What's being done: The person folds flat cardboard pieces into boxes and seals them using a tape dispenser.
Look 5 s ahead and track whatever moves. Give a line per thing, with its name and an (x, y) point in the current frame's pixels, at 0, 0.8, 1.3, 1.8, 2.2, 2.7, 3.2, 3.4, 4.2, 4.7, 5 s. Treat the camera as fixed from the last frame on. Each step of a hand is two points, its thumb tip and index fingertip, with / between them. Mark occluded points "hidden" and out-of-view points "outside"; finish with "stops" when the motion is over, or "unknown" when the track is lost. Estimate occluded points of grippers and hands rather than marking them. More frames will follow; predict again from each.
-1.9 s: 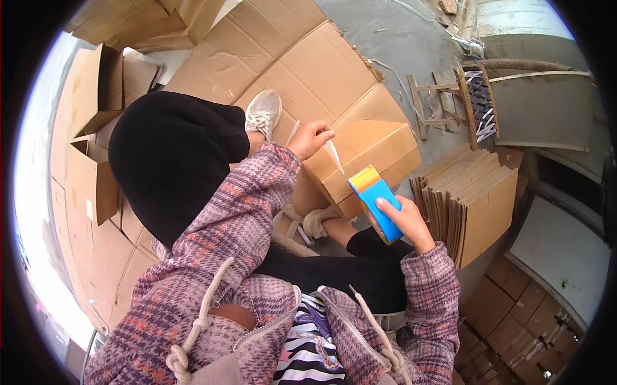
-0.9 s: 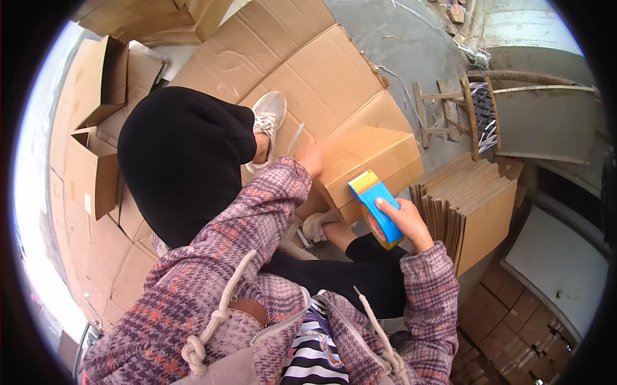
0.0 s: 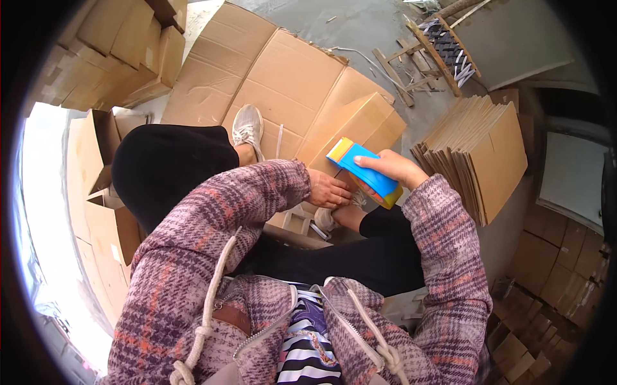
blue and orange tape dispenser: (364, 171) (352, 176) (383, 210) (371, 200) (377, 210) (363, 194) (398, 184) (479, 166) (497, 170) stops
taped cardboard box: (355, 142) (357, 140) (349, 147) (350, 142) (344, 140) (344, 138) (350, 142) (366, 144) (350, 143) (345, 139) (332, 150)
left hand: (331, 206)/(341, 203) (318, 202)/(336, 205) (315, 203)/(325, 203) (316, 202)/(318, 200) (307, 197)/(311, 198) (309, 198)/(311, 199) (315, 195)/(329, 203) (339, 178)/(369, 167) (324, 138)/(316, 144) (335, 165)/(322, 172) (347, 178)/(333, 192)
right hand: (357, 159)/(366, 175) (350, 164)/(351, 181) (387, 205)/(380, 212) (375, 196)/(374, 200) (382, 212)/(377, 209) (360, 187)/(365, 193) (397, 177)/(402, 183) (486, 163)/(482, 178) (378, 152)/(374, 148) (367, 132)/(358, 132) (361, 132)/(357, 135)

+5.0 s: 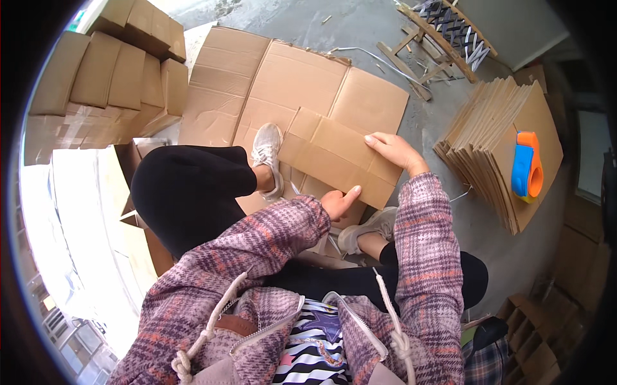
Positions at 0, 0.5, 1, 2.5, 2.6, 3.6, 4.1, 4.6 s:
blue and orange tape dispenser: (527, 167) (527, 167) (527, 167) (370, 188) (366, 185) (354, 171) stops
taped cardboard box: (339, 162) (341, 165) (341, 166) (327, 178) (327, 178) (327, 178) (325, 167) (329, 168)
left hand: (359, 190)/(348, 204) (295, 134)/(289, 137) (280, 120)/(266, 107) (334, 152)/(339, 156) (330, 146)/(334, 151) (287, 111)/(283, 119) (311, 128)/(309, 134) (307, 138)/(301, 142)
right hand: (368, 138)/(368, 142) (371, 145)/(374, 147) (372, 143)/(380, 136) (374, 217)/(390, 190) (371, 214)/(386, 188) (351, 172)/(375, 174) stops

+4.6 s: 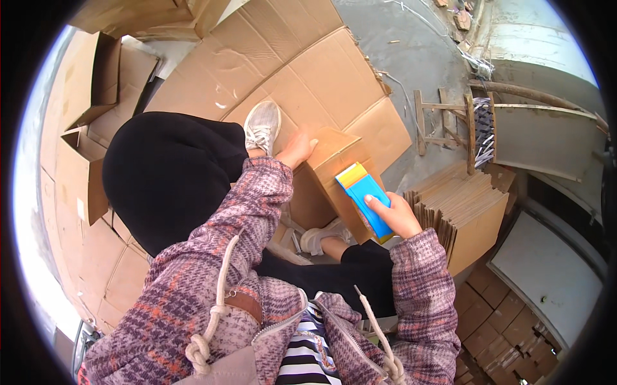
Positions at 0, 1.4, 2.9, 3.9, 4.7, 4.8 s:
blue and orange tape dispenser: (366, 200) (366, 199) (381, 247) (375, 247) (362, 226) (362, 223)
taped cardboard box: (337, 183) (353, 194) (380, 212) (395, 222) (393, 218) (390, 214)
left hand: (318, 137)/(309, 136) (352, 146)/(332, 140) (366, 179)/(379, 148) (374, 211)/(389, 196) (372, 219)/(388, 198) (374, 222)/(391, 201)
right hand: (368, 200)/(376, 204) (371, 197)/(365, 206) (388, 250)/(384, 250) (383, 255)/(376, 244) (366, 221)/(361, 221) (364, 217)/(363, 214)

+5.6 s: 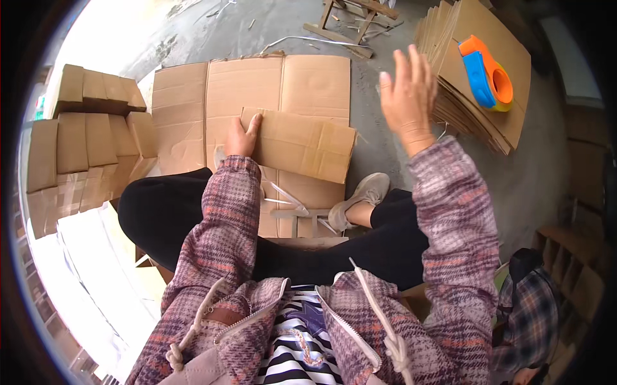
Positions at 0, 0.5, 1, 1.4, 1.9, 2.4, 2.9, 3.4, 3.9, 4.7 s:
taped cardboard box: (297, 146) (301, 146) (300, 150) (299, 140) (242, 37) (145, 158) (168, 208) (160, 224) (149, 227) (149, 227)
foldable cardboard box blank: (485, 71) (485, 71) (485, 71) (485, 71) (485, 71) (485, 71) (485, 71) (485, 71) (485, 71) (501, 70)
left hand: (260, 116)/(243, 125) (253, 114)/(254, 119) (254, 122)/(269, 130) (244, 114)/(251, 124) (171, 18)/(187, 11) (127, 198)/(138, 188) (172, 239)/(176, 236) (189, 225)/(167, 224) (156, 173)/(132, 165) (451, 72)/(437, 71)
right hand: (385, 73)/(401, 53) (371, 129)/(361, 123) (366, 132)/(354, 129) (360, 125)/(337, 129) (397, 16)/(370, 2) (163, 118)/(183, 103) (175, 189)/(180, 164) (126, 189)/(129, 172) (354, 74)/(354, 49) (480, 94)/(493, 96)

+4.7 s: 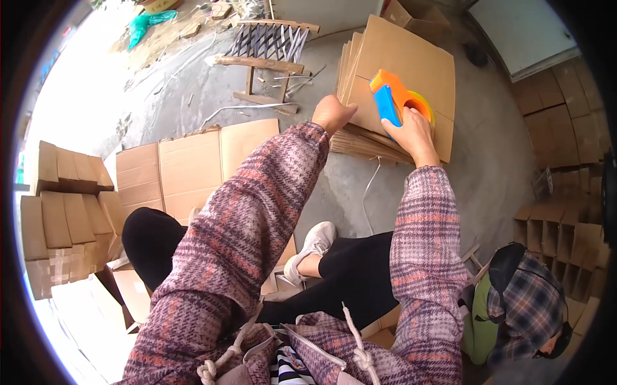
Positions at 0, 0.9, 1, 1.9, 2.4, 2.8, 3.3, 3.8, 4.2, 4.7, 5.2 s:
foldable cardboard box blank: (405, 87) (409, 80) (409, 78) (157, 222) (226, 172) (236, 184) (248, 174) (236, 196) (227, 193) (208, 194) (220, 191)
left hand: (354, 109)/(342, 112) (375, 99)/(365, 111) (377, 93)/(371, 104) (153, 265)/(156, 264) (242, 226)/(233, 218) (239, 211)/(231, 201) (227, 207)/(222, 200) (214, 184)/(205, 193) (216, 161)/(206, 168) (170, 205)/(164, 196) (202, 200)/(196, 196)
right hand: (386, 120)/(403, 116) (394, 118)/(410, 118) (397, 115)/(412, 114) (369, 92)/(393, 86) (230, 187)/(248, 179) (239, 189)/(256, 167) (265, 128)/(280, 94) (265, 139)/(269, 120) (249, 149)/(254, 139) (251, 155)/(245, 133) (242, 168)/(246, 139)

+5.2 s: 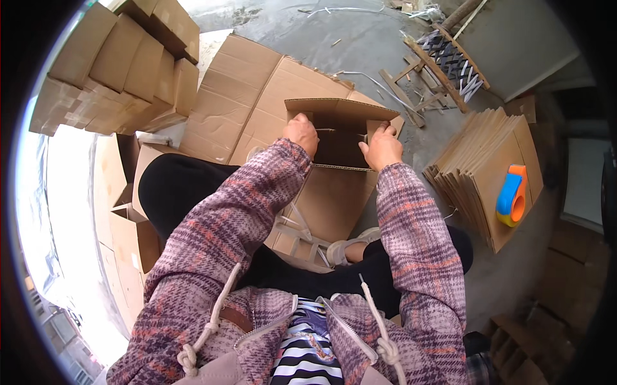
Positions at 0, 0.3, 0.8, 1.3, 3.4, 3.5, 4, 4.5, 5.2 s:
blue and orange tape dispenser: (512, 195) (512, 195) (512, 195) (512, 195) (512, 195) (512, 195) (512, 195) (512, 195) (523, 186)
foldable cardboard box blank: (340, 149) (344, 148) (343, 151) (339, 149) (352, 168) (353, 169) (353, 176) (347, 173) (355, 170)
left hand: (309, 142)/(303, 134) (312, 126)/(320, 94) (314, 142)/(314, 126) (314, 163)/(310, 132) (365, 189)/(364, 151) (366, 188)/(365, 149) (363, 193)/(356, 153) (357, 186)/(358, 152) (371, 189)/(370, 154)
right hand: (368, 143)/(389, 123) (376, 149)/(392, 123) (407, 126)/(409, 122) (385, 112)/(388, 110) (385, 129)/(389, 127) (385, 129)/(388, 127) (377, 132)/(383, 132) (486, 140)/(490, 143) (518, 187)/(519, 189)

